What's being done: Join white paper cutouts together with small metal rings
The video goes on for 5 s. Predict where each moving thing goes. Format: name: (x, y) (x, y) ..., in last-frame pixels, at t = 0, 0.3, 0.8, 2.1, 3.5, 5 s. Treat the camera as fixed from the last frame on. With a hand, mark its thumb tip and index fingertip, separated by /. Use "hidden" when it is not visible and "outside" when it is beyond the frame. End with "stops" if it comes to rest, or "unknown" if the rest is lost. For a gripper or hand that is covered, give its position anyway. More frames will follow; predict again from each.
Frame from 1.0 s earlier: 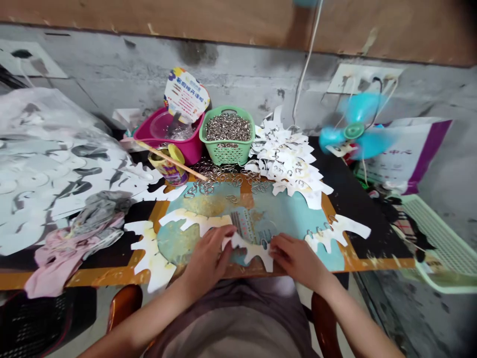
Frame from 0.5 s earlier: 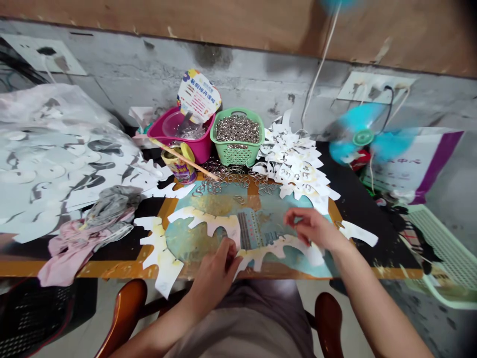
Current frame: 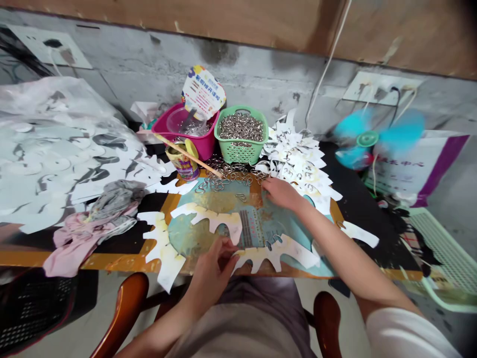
white notched paper cutout: (274, 253) (273, 254) (258, 263) (254, 262) (278, 251) (271, 272)
small metal ring: hidden (255, 223) (244, 252) (241, 249) hidden hidden
left hand: (238, 255)/(234, 249) (240, 256)/(232, 252) (241, 257)/(233, 250) (234, 256)/(233, 250) (245, 265)/(247, 253) (246, 265)/(250, 268)
right hand: (267, 193)/(263, 196) (256, 225)/(256, 221) (250, 252)/(247, 254) (244, 252)/(242, 254) (251, 263)/(249, 262) (262, 272)/(252, 268)

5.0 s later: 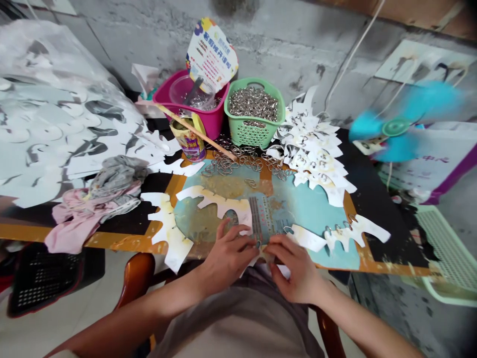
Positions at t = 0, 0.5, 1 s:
white notched paper cutout: (282, 261) (267, 262) (288, 247)
right hand: (272, 260)/(263, 255) (271, 255)/(266, 260) (263, 251)/(257, 251)

